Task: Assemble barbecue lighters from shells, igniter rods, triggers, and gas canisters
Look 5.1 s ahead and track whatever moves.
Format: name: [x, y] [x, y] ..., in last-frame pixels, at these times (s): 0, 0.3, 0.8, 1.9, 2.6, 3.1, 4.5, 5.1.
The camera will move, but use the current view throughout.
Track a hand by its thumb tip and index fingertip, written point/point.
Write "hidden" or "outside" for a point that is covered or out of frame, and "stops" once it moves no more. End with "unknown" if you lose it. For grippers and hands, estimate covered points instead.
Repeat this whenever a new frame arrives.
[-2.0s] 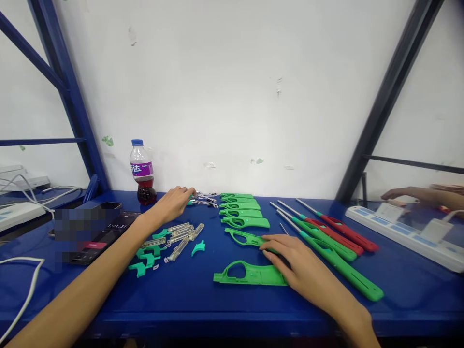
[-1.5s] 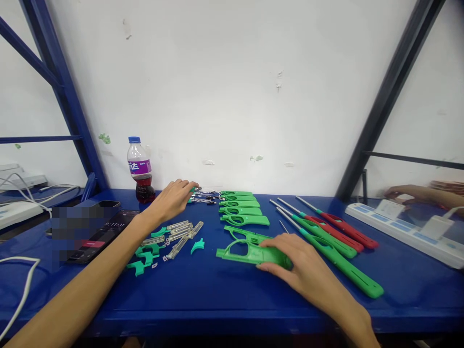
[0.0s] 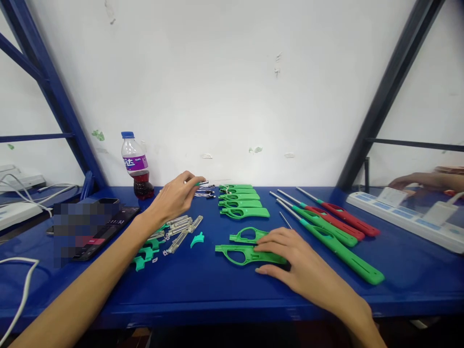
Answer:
green lighter shell half: [255, 236] [258, 249] stops
green lighter shell half: [252, 254] [253, 270] [256, 283] stops
metal igniter rod with teal collar and wires: [197, 185] [193, 201] [194, 266] [199, 277] [202, 281] [205, 285] stops
left hand: [198, 187]/[206, 182] [194, 207]/[209, 197] [187, 277]/[212, 261] [199, 280]/[216, 263] [199, 283]/[216, 272] [197, 288]/[219, 276] [202, 296]/[221, 276] [202, 288]/[222, 282]
right hand: [258, 269]/[255, 254] [258, 281]/[260, 276] [262, 294]/[263, 284] [262, 296]/[260, 279] [261, 294]/[261, 284] [264, 289]/[260, 285] [265, 279]/[260, 283] [266, 281]/[261, 283]

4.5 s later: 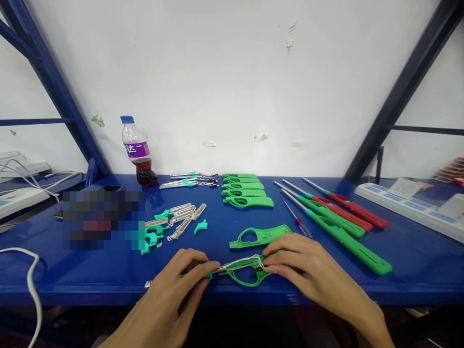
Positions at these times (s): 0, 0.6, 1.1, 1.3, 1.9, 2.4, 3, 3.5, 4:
metal igniter rod with teal collar and wires: [208, 274] [207, 272] [207, 271] [207, 269] [207, 270] [208, 269] [206, 270] [207, 269] [218, 264]
left hand: [205, 279]/[224, 262] [205, 272]/[225, 267] [211, 265]/[223, 277] [213, 264]/[223, 280] [214, 265]/[224, 276] [227, 267]/[239, 262] [231, 261]/[237, 270] [234, 262]/[242, 267] [225, 238]/[231, 234]
right hand: [268, 265]/[263, 269] [269, 267]/[264, 269] [271, 269]/[264, 269] [270, 269]/[264, 270] [271, 270]/[265, 271] [271, 271]/[265, 272] stops

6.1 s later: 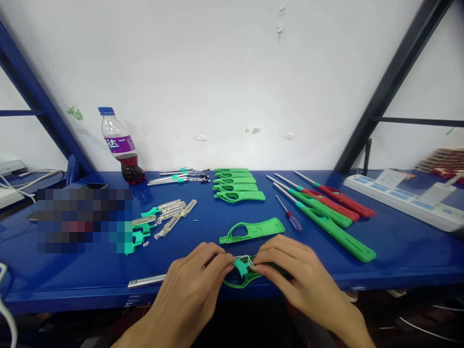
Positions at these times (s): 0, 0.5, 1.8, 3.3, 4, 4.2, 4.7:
green lighter shell half: [252, 272] [254, 272] [255, 271] [254, 271] [258, 270] [258, 270] [262, 267]
metal igniter rod with teal collar and wires: [161, 278] [165, 274] [178, 267] [169, 271] [169, 269] [174, 262] [178, 259]
left hand: [224, 263]/[235, 264] [219, 261]/[239, 261] [234, 273]/[244, 269] [218, 277]/[243, 269] [240, 270]/[246, 268] [242, 267]/[245, 267] [253, 267]/[247, 269]
right hand: [256, 266]/[254, 270] [255, 274]/[256, 273] [257, 279]/[261, 284] [259, 276]/[252, 270] [254, 281]/[259, 264] [254, 279]/[262, 265] [254, 278]/[265, 268]

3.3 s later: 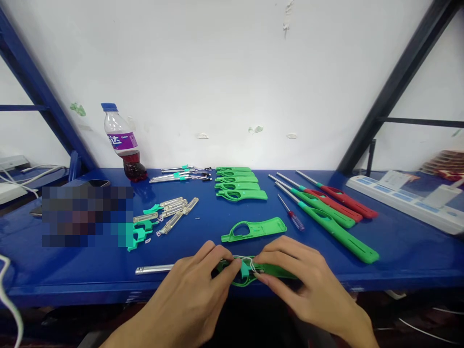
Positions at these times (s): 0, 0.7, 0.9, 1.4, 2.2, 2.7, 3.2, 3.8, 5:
green lighter shell half: [256, 270] [259, 268] [260, 268] [265, 265] [258, 267] stops
metal igniter rod with teal collar and wires: [171, 268] [170, 266] [176, 259] [180, 256] [200, 255] [202, 257] stops
left hand: [219, 274]/[245, 267] [242, 268]/[248, 266] [244, 265]/[247, 266] [255, 265]/[249, 267] [207, 257]/[223, 253] [209, 252]/[223, 260] [207, 257]/[221, 264] [219, 255]/[241, 257] [219, 257]/[242, 257]
right hand: [260, 274]/[253, 268] [255, 279]/[260, 263] [255, 278]/[263, 264] [256, 276]/[267, 267] [253, 280]/[264, 264] [254, 279]/[263, 264] [260, 256]/[253, 252] [258, 265]/[250, 263] [263, 243]/[256, 250]

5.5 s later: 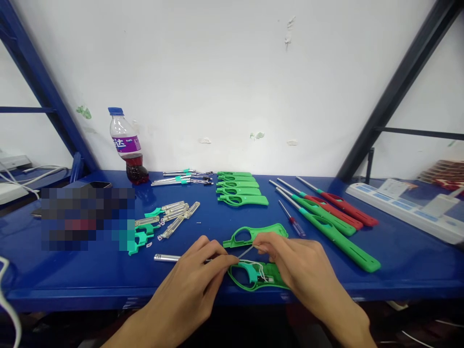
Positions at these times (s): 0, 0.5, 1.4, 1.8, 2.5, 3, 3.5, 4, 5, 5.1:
metal igniter rod with teal collar and wires: [207, 261] [209, 262] [207, 262] [207, 260] [160, 262] stops
clear gas canister: [173, 227] [173, 227] [173, 227] [173, 227] [174, 224] [260, 255] [277, 241] [277, 241] [271, 257] [271, 257]
small white valve lever: hidden hidden hidden hidden hidden [169, 226] hidden hidden [245, 247] [247, 251]
left hand: [222, 262]/[243, 262] [218, 264]/[246, 260] [220, 263]/[244, 252] [225, 261]/[243, 253] [173, 224]/[177, 212] [253, 252]/[266, 245] [169, 218]/[172, 219] [164, 221]/[166, 228] [246, 243]/[244, 252] [249, 247]/[245, 255]
right hand: [265, 243]/[256, 246] [258, 246]/[251, 248] [258, 252]/[253, 259] [261, 250]/[256, 254] [273, 240]/[267, 246] [261, 266]/[254, 246] [272, 244]/[267, 238] [273, 246]/[266, 237] [269, 263]/[260, 256] [268, 262]/[259, 257]

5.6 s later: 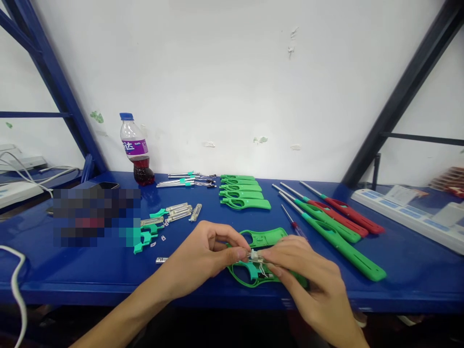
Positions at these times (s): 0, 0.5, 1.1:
clear gas canister: [268, 259] [266, 262] [265, 268]
small white valve lever: [250, 254] [241, 262] [240, 267]
left hand: [259, 257]/[251, 258] [260, 266]/[232, 250] [259, 269]/[219, 259]

